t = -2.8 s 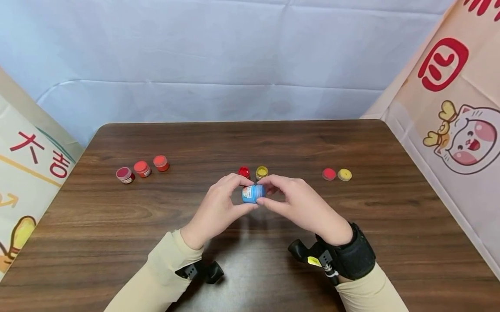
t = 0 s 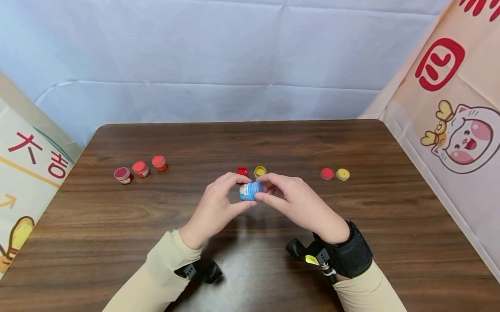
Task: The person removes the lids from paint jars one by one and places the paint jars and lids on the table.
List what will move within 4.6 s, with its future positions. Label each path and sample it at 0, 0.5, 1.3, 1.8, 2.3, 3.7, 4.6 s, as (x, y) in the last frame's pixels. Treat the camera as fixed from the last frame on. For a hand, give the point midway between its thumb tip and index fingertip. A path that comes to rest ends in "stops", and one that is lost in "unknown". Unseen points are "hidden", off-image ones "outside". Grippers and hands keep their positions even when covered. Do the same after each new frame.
blue paint jar: (247, 192) (247, 195) (249, 195) (248, 191) (261, 177) (284, 168) (284, 168)
blue jar lid: (259, 189) (259, 193) (264, 192) (284, 178) (336, 164) (358, 173) (358, 173)
left hand: (259, 195) (261, 198) (261, 198) (258, 192) (271, 179) (290, 170) (291, 167)
right hand: (262, 192) (262, 195) (267, 194) (289, 179) (340, 164) (363, 173) (361, 173)

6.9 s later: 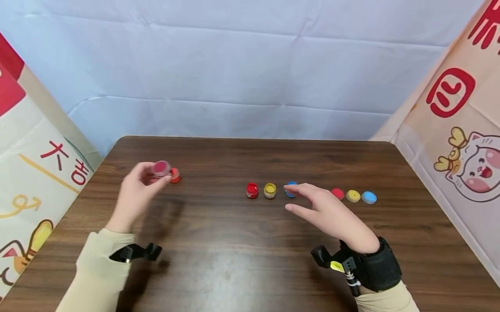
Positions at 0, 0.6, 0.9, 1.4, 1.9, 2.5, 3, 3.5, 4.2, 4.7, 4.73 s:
dark red paint jar: (160, 172) (250, 196) (266, 213) (267, 209) (264, 208) (265, 211) (268, 217) (264, 211) stops
dark red jar lid: (161, 167) (255, 192) (275, 210) (273, 205) (269, 204) (271, 207) (272, 214) (269, 206) stops
left hand: (172, 174) (258, 198) (275, 215) (276, 213) (274, 211) (276, 215) (278, 221) (274, 211) stops
right hand: (291, 198) (284, 197) (272, 212) (272, 211) (269, 210) (271, 214) (273, 220) (272, 208) stops

